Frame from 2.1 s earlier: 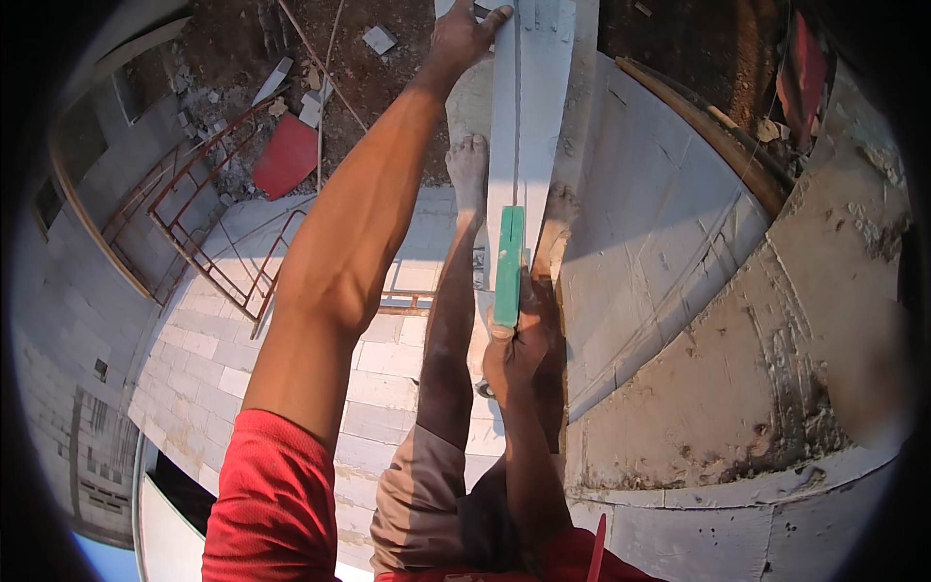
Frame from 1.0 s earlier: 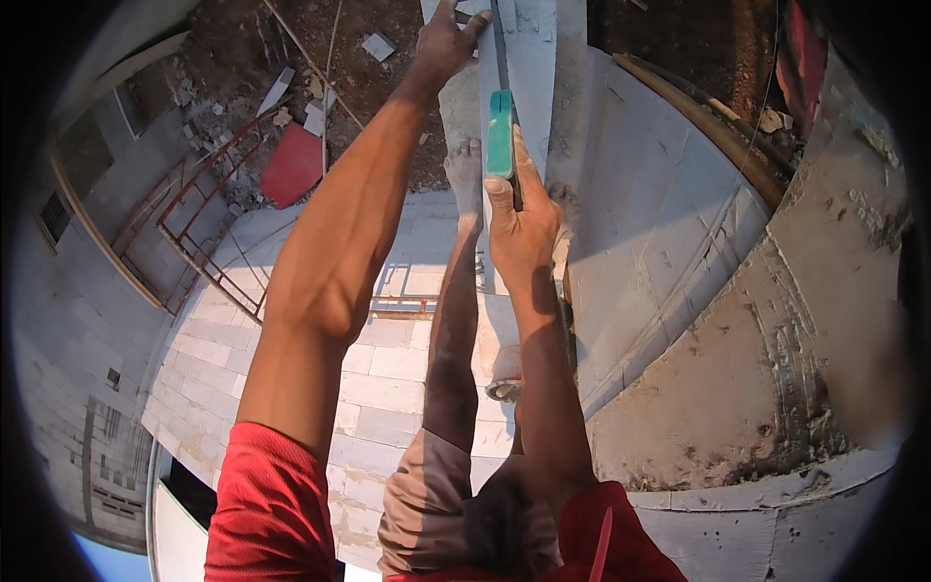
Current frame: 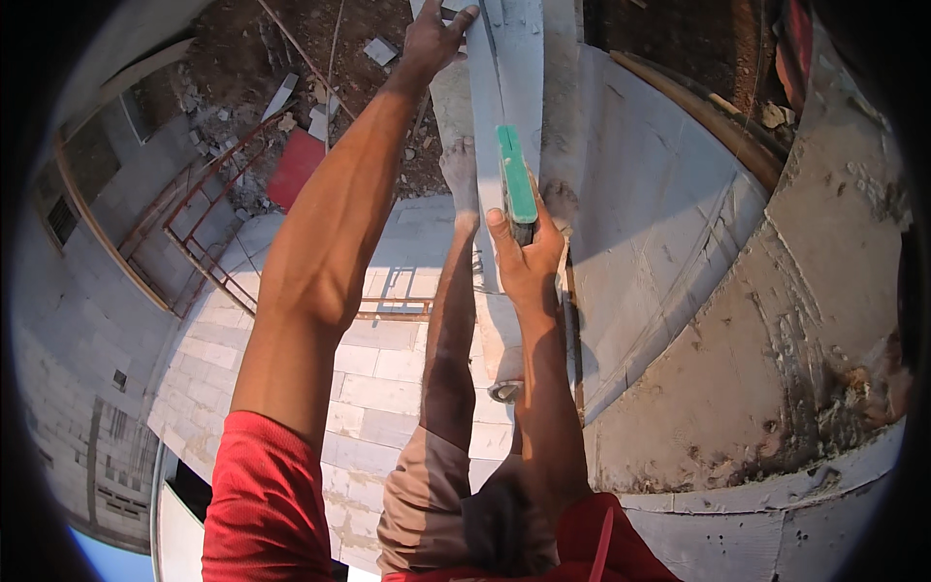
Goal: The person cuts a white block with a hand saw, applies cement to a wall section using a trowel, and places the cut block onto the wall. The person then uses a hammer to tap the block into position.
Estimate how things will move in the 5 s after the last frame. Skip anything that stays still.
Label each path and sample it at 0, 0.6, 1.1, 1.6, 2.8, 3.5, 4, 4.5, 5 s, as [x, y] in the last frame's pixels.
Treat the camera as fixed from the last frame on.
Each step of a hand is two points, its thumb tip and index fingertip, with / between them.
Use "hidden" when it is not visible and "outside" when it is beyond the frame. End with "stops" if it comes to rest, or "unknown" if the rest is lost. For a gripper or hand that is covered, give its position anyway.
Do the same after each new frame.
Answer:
hand saw with green handle: [500, 102] [561, 147] [584, 172] [534, 94] [533, 122] [506, 76] [499, 94] [495, 94] [521, 82]
long white aerated concrete block: [512, 116] [504, 121] [505, 125] [501, 126] [495, 133] [490, 137] [509, 122] [511, 125] [498, 154]
left hand: [471, 14]/outside [474, 14]/outside outside [468, 77]/[458, 68] [472, 77]/[462, 73] [474, 75]/[464, 72] [474, 76]/[465, 74] [475, 75]/[462, 73] [471, 70]/[462, 63]
right hand: [486, 208]/[512, 173] [547, 287]/[558, 285] [617, 350]/[580, 325] [617, 215]/[569, 225] [601, 212]/[541, 231] [479, 190]/[516, 138] [461, 232]/[508, 174] [444, 217]/[499, 153] [493, 170]/[544, 111]

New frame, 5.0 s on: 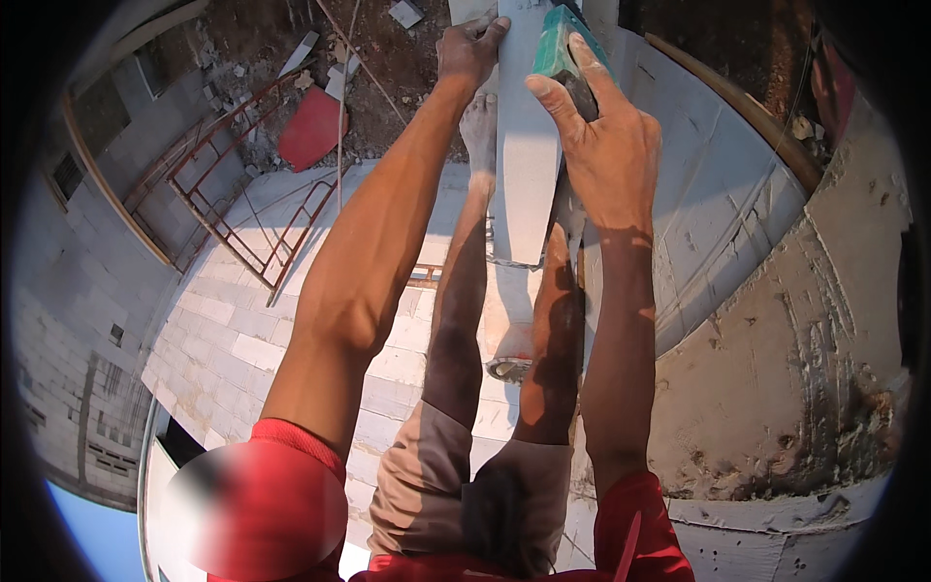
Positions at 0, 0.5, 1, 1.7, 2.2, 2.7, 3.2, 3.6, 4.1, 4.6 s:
hand saw with green handle: [561, 22] [546, 47] outside outside outside [702, 118] outside outside outside outside
long white aerated concrete block: [527, 102] [515, 97] [516, 89] [520, 75] [519, 89] [535, 67] [547, 58] [542, 46] [533, 63] [526, 78]
left hand: [502, 22]/[492, 15] [504, 21]/[489, 13] [506, 25]/[493, 24] [504, 26]/[494, 28] [503, 27]/[492, 28] [548, 59]/[550, 12] [555, 54]/[549, 3] [558, 16]/outside [564, 203]/[490, 152] [542, 228]/[490, 173]
right hand: [522, 109]/[583, 60] [610, 168]/[558, 165] [638, 128]/[559, 142] [497, 159]/[555, 108] [521, 132]/[575, 95] [657, 292]/[654, 269] [635, 122]/[667, 84] [635, 103]/[650, 64] [619, 43]/[607, 6] [574, 176]/[585, 171]

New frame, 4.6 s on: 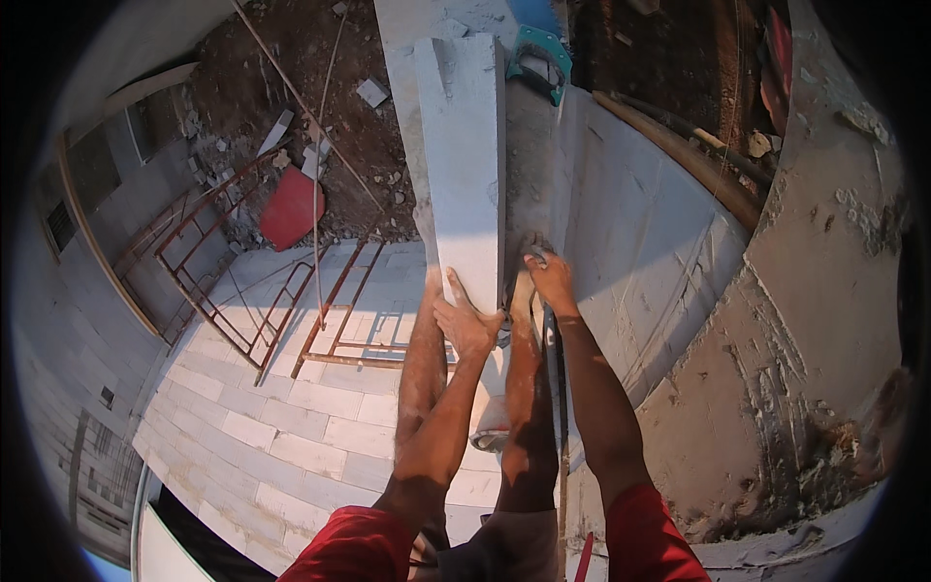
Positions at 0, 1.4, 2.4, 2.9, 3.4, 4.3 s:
long white aerated concrete block: [465, 175] [395, 285] [385, 247] [384, 271] hidden hidden
left hand: [498, 313]/[443, 267] [362, 231]/[375, 214] [335, 438]/[462, 476] [345, 508]/[492, 529] unknown
right hand: [526, 257]/[537, 249] [508, 290]/[470, 254] [502, 237]/[467, 208] [452, 293]/[543, 230] outside unknown

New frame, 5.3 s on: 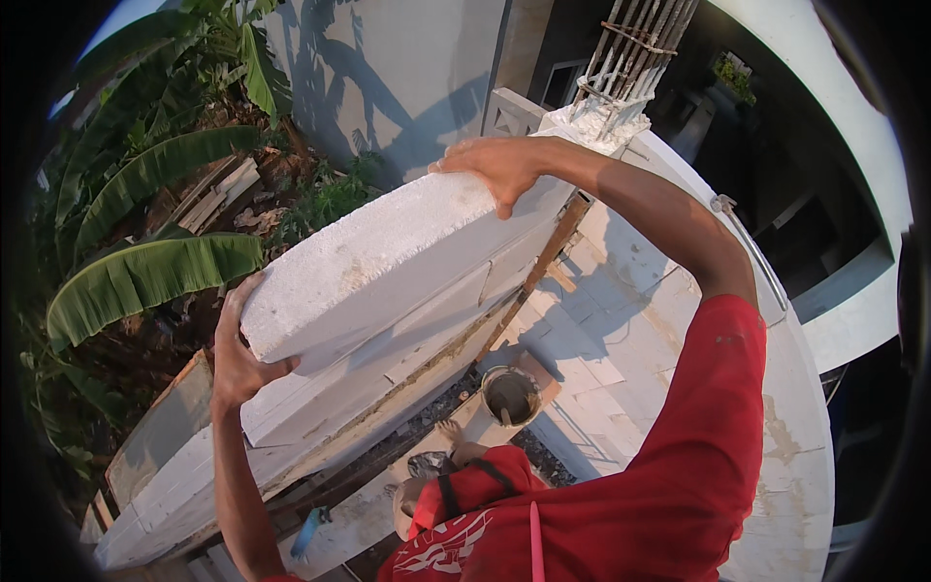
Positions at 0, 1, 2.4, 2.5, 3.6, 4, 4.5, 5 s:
long white aerated concrete block: [393, 269] [421, 259] [437, 262] [436, 260] [443, 273] [441, 276] [443, 278] [442, 262]
left hand: [291, 367]/[262, 277] [330, 357]/[301, 269] [327, 376]/[268, 315] [342, 411]/[296, 381] [352, 407]/[340, 403] [347, 408]/[336, 403] [330, 414]/[317, 408] [358, 405]/[339, 393]
right hand: [507, 213]/[434, 169] [533, 203]/[464, 162] [553, 137]/[557, 125] [557, 136]/[559, 124] [599, 127]/[583, 126] [603, 121]/[590, 123] [606, 119]/[596, 122] [614, 105]/[588, 109]

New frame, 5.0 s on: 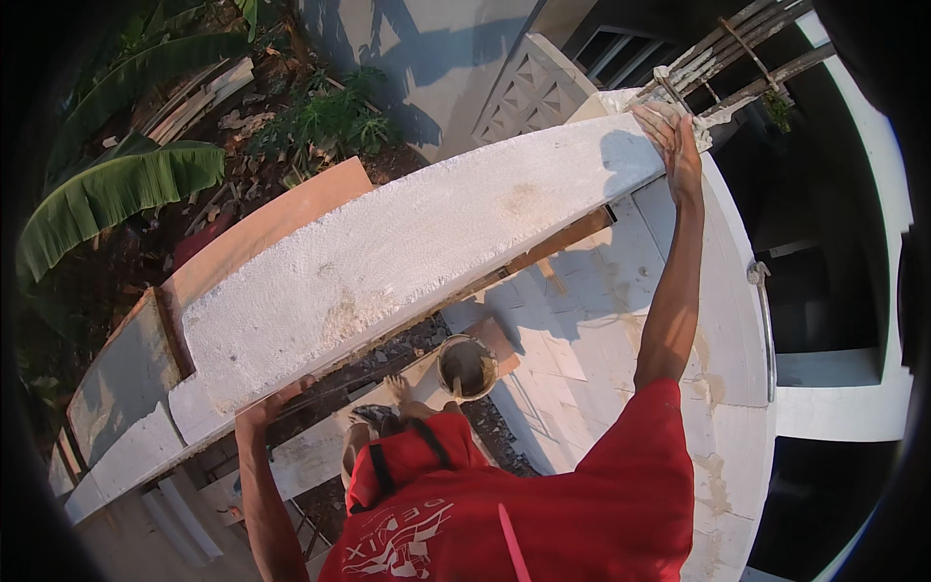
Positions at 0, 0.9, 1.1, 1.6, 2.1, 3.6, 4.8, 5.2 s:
long white aerated concrete block: [422, 247] [411, 232] [415, 232] [417, 240] [417, 242] [431, 208] [416, 222] [441, 191]
left hand: [305, 391]/[286, 372] [191, 338]/[174, 313] [195, 323]/[199, 289] [192, 311]/[199, 273] [218, 301]/[222, 268] [311, 367]/[251, 295] [310, 370]/[261, 299] [282, 424]/[220, 397]
right hand: [692, 116]/[654, 105] [683, 257]/[643, 248] [675, 301]/[637, 294] [686, 317]/[647, 308] [683, 317]/[644, 309] [611, 263]/[603, 242] [598, 229]/[555, 124] [560, 216]/[479, 130]

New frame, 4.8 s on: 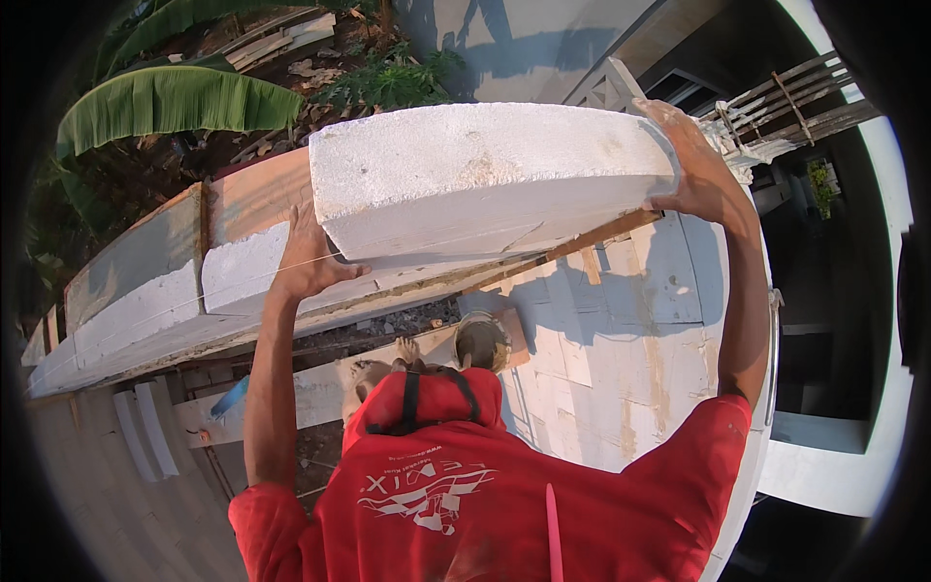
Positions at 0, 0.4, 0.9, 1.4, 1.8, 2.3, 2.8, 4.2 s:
long white aerated concrete block: [492, 178] [512, 165] [485, 176] [364, 184] [236, 226] [119, 283] [135, 282] [106, 323]
left hand: [364, 271]/[341, 191] [316, 315]/[264, 267] [247, 372]/[235, 363] [182, 395]/[175, 390] [248, 441]/[244, 437] [248, 462]/[252, 459] [238, 439]/[241, 435] [237, 430]/[241, 428]
right hand: [657, 202]/[643, 110] [628, 187]/[583, 102] [601, 190]/[547, 101] [451, 204]/[373, 111] [232, 257]/[160, 195] [105, 325]/[77, 282] [109, 318]/[79, 273] [109, 402]/[83, 364]

